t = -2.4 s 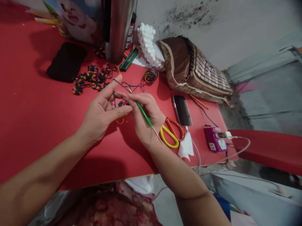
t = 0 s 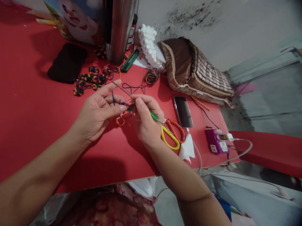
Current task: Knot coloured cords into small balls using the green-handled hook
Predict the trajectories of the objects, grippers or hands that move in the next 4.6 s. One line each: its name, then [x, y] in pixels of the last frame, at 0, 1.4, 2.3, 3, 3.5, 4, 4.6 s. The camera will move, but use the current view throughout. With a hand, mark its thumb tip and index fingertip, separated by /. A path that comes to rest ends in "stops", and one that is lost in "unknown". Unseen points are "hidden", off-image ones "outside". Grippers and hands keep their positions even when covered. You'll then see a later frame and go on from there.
green-handled crochet hook: [151, 114] [155, 117] [162, 110] [160, 110] [159, 114] [157, 120] [152, 124]
small knotted multicoloured cord piece: [130, 108] [132, 111] [129, 111] [126, 109] [125, 109] stops
left hand: [129, 108]/[123, 83] [134, 114]/[128, 89] [131, 110]/[128, 86] [129, 107]/[125, 83] [129, 107]/[125, 84] [131, 105]/[122, 87] [129, 106]/[120, 88]
right hand: [135, 101]/[131, 98] [147, 104]/[136, 98] [181, 92]/[141, 114] [169, 95]/[138, 111] [164, 103]/[134, 111] [151, 106]/[130, 113] [141, 112]/[125, 114]

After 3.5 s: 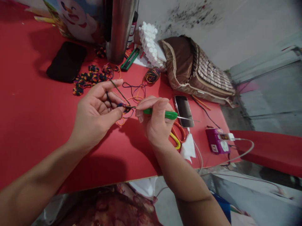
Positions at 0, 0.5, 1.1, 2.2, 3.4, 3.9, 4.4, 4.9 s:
green-handled crochet hook: [160, 114] [158, 120] [154, 124] [158, 118] [150, 126] [153, 125] [156, 122] [155, 122]
left hand: [130, 106]/[125, 83] [132, 105]/[122, 86] [130, 105]/[120, 87] [126, 107]/[123, 86] [126, 105]/[121, 89] [123, 104]/[119, 88] [123, 103]/[117, 86] [123, 103]/[125, 91]
right hand: [166, 102]/[135, 110] [152, 105]/[130, 113] [142, 112]/[125, 114] [152, 104]/[131, 114] [134, 115]/[121, 117] [139, 112]/[126, 114] [146, 109]/[127, 113] [142, 109]/[128, 114]

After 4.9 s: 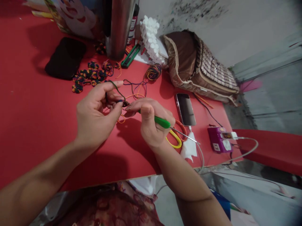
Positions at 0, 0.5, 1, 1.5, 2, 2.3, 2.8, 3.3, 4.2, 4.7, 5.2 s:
green-handled crochet hook: [156, 119] [153, 124] [151, 123] [154, 114] [155, 102] [136, 115] [130, 113] [141, 113] [146, 108] [144, 104] [148, 100]
small knotted multicoloured cord piece: [125, 104] [125, 103] [123, 104] [119, 97] [121, 82] [115, 91] [112, 97] [117, 94] [118, 96] [118, 95] [120, 98]
left hand: [123, 100]/[125, 88] [121, 102]/[132, 92] [120, 102]/[124, 92] [114, 97]/[125, 83] [122, 79]/[119, 60] [120, 88]/[114, 75] [116, 97]/[117, 85] [121, 92]/[110, 80] [121, 94]/[112, 78] [119, 95]/[112, 76] [122, 97]/[117, 81]
right hand: [143, 106]/[128, 112] [138, 111]/[125, 113] [132, 110]/[122, 112] [138, 94]/[119, 102] [145, 76]/[119, 73] [122, 98]/[111, 91] [117, 98]/[107, 93] [131, 94]/[116, 96] [135, 91]/[121, 99] [134, 87]/[125, 96] [142, 77]/[130, 94]

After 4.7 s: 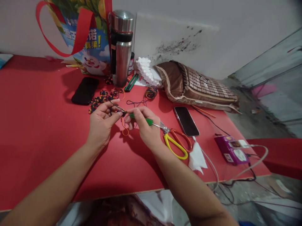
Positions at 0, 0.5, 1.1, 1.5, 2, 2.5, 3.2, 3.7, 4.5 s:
green-handled crochet hook: [143, 119] [146, 115] [138, 130] [144, 131] [145, 128] [147, 127] [154, 116] [150, 116] [148, 115]
small knotted multicoloured cord piece: [123, 114] [125, 115] [123, 117] [126, 115] [125, 114] [124, 114] [126, 120] [127, 116] [127, 114]
left hand: [124, 113]/[118, 101] [126, 115]/[122, 103] [127, 113]/[122, 106] [126, 113]/[123, 101] [124, 113]/[124, 102] [121, 114]/[126, 104] [127, 118]/[131, 105] [127, 116]/[126, 99] [128, 115]/[125, 100]
right hand: [134, 108]/[128, 114] [139, 101]/[132, 112] [126, 122]/[119, 119] [131, 119]/[124, 118] [133, 115]/[126, 120] [134, 114]/[128, 120] [140, 101]/[138, 114] [148, 97]/[137, 110] [146, 97]/[135, 109]

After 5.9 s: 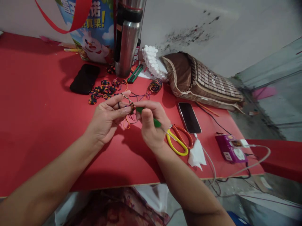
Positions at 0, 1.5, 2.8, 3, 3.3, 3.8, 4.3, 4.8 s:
green-handled crochet hook: [150, 117] [152, 106] [153, 108] [155, 110] [164, 110] [166, 109] [167, 109] [166, 112]
small knotted multicoloured cord piece: [132, 108] [135, 108] [138, 113] [140, 121] [140, 122] [138, 121] stops
left hand: [136, 110]/[129, 94] [137, 111]/[136, 97] [140, 118]/[140, 101] [142, 124]/[146, 110] [141, 124]/[146, 111] [139, 122]/[144, 107] [140, 121]/[144, 108] [137, 121]/[143, 107]
right hand: [143, 106]/[133, 105] [161, 80]/[141, 100] [162, 86]/[141, 107] [162, 82]/[148, 112] [172, 80]/[149, 108] [178, 79]/[149, 103] [180, 79]/[149, 104] [172, 86]/[144, 101]

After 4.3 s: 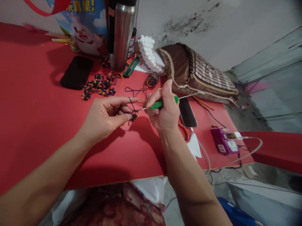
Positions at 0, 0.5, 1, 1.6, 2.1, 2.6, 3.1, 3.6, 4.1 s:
green-handled crochet hook: [164, 103] [163, 106] [159, 109] [154, 114] [149, 116] [147, 122] [143, 127] stops
small knotted multicoloured cord piece: [134, 116] [132, 115] [129, 109] [125, 103] [124, 101] [125, 101] stops
left hand: [136, 117]/[140, 102] [132, 116]/[138, 101] [131, 110]/[132, 93] [126, 103]/[126, 87] [131, 105]/[125, 88] [136, 101]/[128, 86] [132, 103]/[125, 90] [131, 99]/[123, 87] [130, 96]/[124, 84]
right hand: [177, 69]/[145, 99] [169, 78]/[140, 95] [164, 87]/[137, 106] [151, 102]/[131, 107] [141, 110]/[128, 106] [129, 123]/[126, 106] [125, 121]/[123, 105] [120, 121]/[122, 104] [123, 121]/[124, 106]

